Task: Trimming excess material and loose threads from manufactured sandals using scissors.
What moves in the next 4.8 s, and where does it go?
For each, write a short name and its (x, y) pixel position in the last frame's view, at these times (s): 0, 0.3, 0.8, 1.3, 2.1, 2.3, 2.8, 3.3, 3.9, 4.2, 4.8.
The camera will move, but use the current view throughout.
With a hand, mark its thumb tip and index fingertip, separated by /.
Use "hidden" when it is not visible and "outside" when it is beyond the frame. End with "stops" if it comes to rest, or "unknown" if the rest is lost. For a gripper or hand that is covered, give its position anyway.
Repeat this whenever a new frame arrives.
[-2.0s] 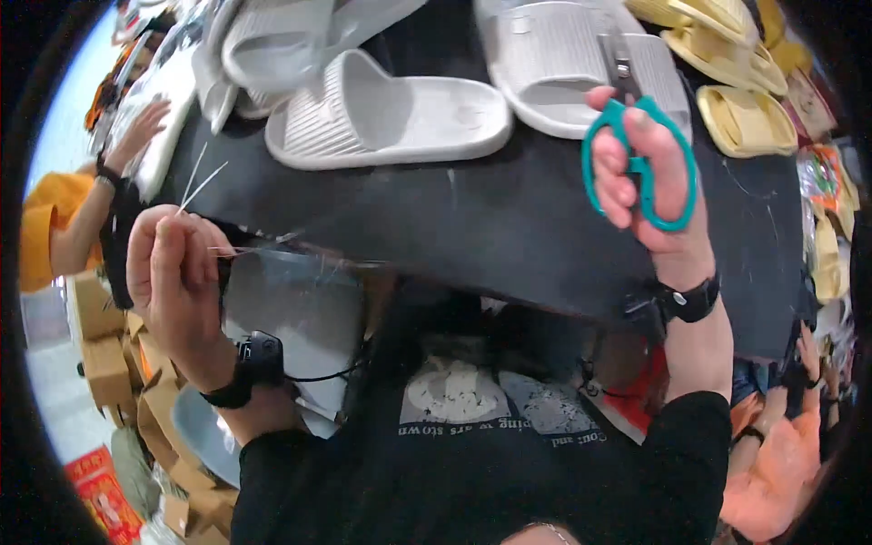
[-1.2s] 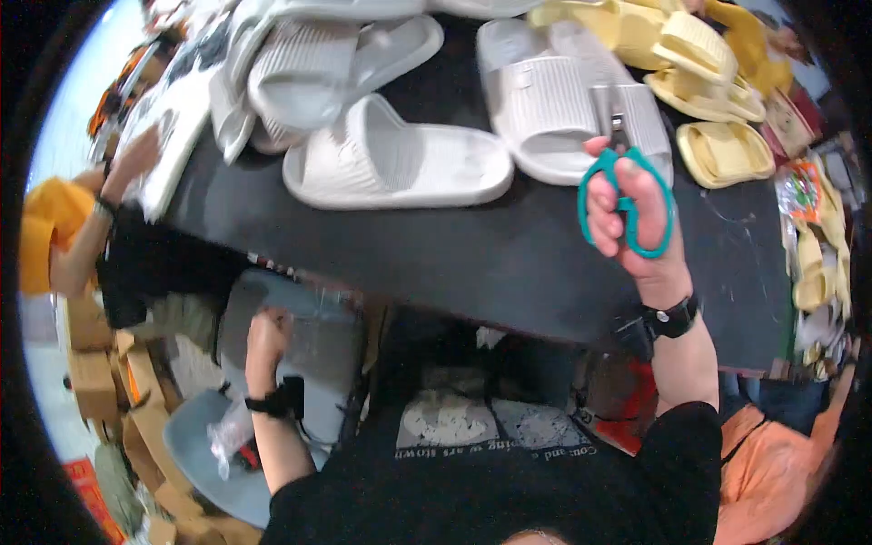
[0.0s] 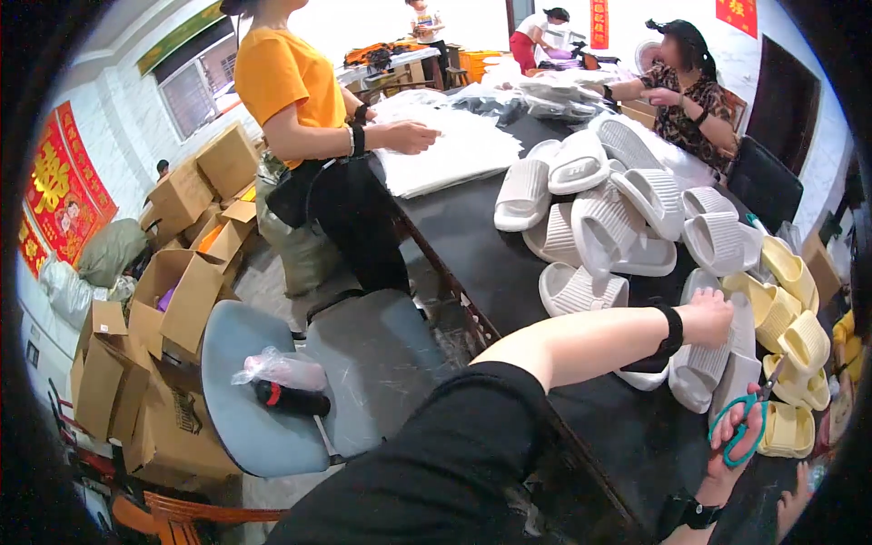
teal-handled scissors: (747, 416) (752, 416) (757, 413) (791, 452) (770, 423) (714, 416) (699, 416) (700, 409) (716, 407) (722, 404) (772, 424)
light gray ribbed sandal: (698, 352) (698, 355) (684, 376) (726, 397) (726, 368) (687, 354) (682, 365) (684, 380) (676, 414) (678, 414) (670, 449)
light gray ribbed sandal: (740, 361) (739, 358) (743, 364) (782, 364) (780, 316) (729, 308) (722, 315) (730, 331) (727, 354) (731, 353) (758, 384)
left hand: (716, 337)/(719, 315) (723, 335)/(723, 331) (720, 374)/(725, 361) (764, 364)/(760, 362) (711, 361)/(714, 309) (667, 345)/(667, 291) (656, 360)/(662, 305) (658, 378)/(669, 317) (650, 410)/(673, 357) (653, 411)/(677, 355) (642, 433)/(693, 390)
right hand: (761, 401)/(752, 383) (768, 402)/(759, 383) (771, 404)/(762, 385) (810, 452)/(813, 419) (773, 423)/(775, 395) (697, 422)/(718, 388) (686, 422)/(699, 398) (692, 417)/(705, 395) (705, 412)/(722, 390) (714, 406)/(729, 388) (768, 414)/(777, 398)

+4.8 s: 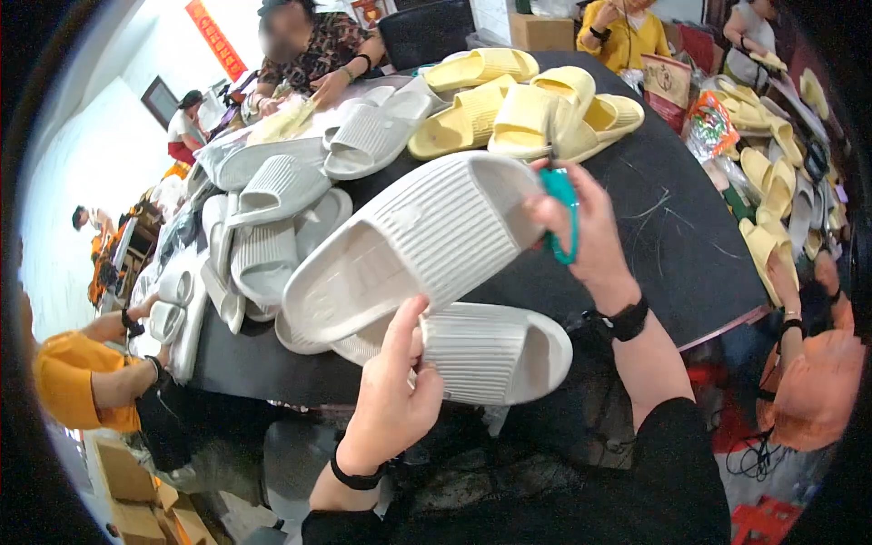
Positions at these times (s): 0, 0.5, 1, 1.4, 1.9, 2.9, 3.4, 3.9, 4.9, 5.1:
teal-handled scissors: (556, 193) (732, 205) (704, 236) (677, 231) (624, 237) (662, 215) (536, 198) (448, 250) (477, 228) (479, 226)
light gray ribbed sandal: (461, 352) (484, 393) (460, 414) (465, 374) (466, 381) (447, 266) (468, 241) (488, 223) (511, 197) (511, 197)
light gray ribbed sandal: (416, 243) (590, 214) (597, 280) (586, 290) (544, 296) (550, 205) (559, 185) (568, 194) (595, 175) (595, 175)
left hand: (423, 369)/(412, 294) (464, 349)/(500, 325) (474, 394)/(503, 379) (425, 435)/(414, 376) (393, 413)/(392, 387) (348, 300)/(353, 262) (414, 253)/(416, 221) (423, 264)/(429, 242) (368, 244)/(369, 216) (310, 231)/(307, 202)
right hand: (532, 199)/(534, 171) (716, 198)/(711, 171) (694, 244)/(687, 222) (667, 242)/(663, 222) (614, 255)/(606, 235) (657, 196)/(640, 196) (513, 202)/(498, 174) (431, 263)/(424, 244) (458, 234)/(462, 215) (462, 229)/(468, 210)

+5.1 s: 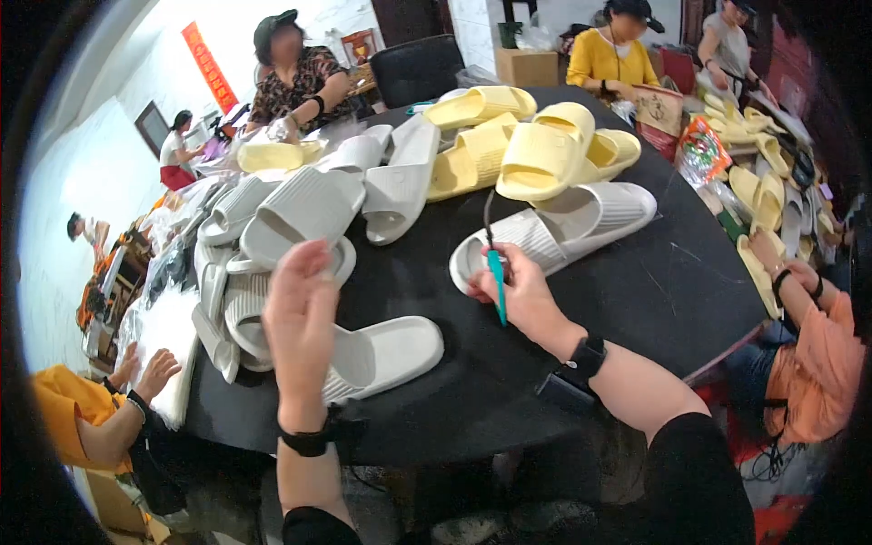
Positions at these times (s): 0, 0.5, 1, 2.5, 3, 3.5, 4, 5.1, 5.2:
teal-handled scissors: (495, 268) (500, 253) (485, 282) (454, 367) (452, 331) (523, 287) (507, 295) (493, 307) (490, 305)
light gray ribbed sandal: (365, 361) (365, 361) (369, 361) (427, 360) stops
light gray ribbed sandal: (237, 208) (237, 208) (237, 208) (234, 217) (240, 190) (333, 223) (411, 278) (417, 268) (412, 270)
light gray ribbed sandal: (305, 213) (305, 213) (305, 213) (313, 226) (331, 202) (443, 268) (500, 357) stops
left hand: (322, 276)/(317, 244) (255, 336)/(250, 317) (306, 390)/(286, 369) (255, 246)/(259, 226) (261, 191)/(272, 190) (399, 289)/(408, 282) (400, 398)/(402, 381) (330, 339)/(334, 325) (334, 350)/(331, 330)
right hand: (478, 273)/(482, 252) (481, 254)/(486, 237) (466, 286)/(462, 271) (456, 392)/(432, 377) (448, 356)/(430, 331) (531, 302)/(478, 290) (506, 308)/(458, 300) (485, 317)/(455, 313) (483, 310)/(456, 308)

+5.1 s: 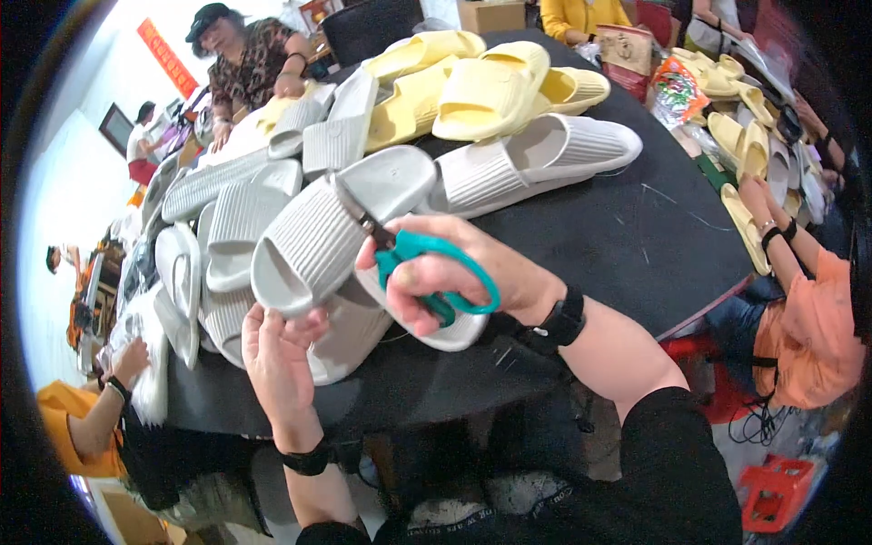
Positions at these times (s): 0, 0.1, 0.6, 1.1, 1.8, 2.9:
teal-handled scissors: (409, 259) (407, 257) (392, 302) (384, 334) (386, 356) (404, 276)
thin white thread: hidden hidden hidden hidden (310, 298) (243, 345)
left hand: (268, 310)/(274, 295) (273, 320)/(271, 300) (325, 329)/(312, 289) (296, 320)/(297, 313) (290, 299)/(289, 299) (236, 388)/(243, 390)
right hand: (396, 272)/(370, 270) (394, 263)/(374, 264) (376, 314)/(362, 314) (376, 352)/(356, 349) (359, 359)/(376, 383) (384, 262)/(367, 287)

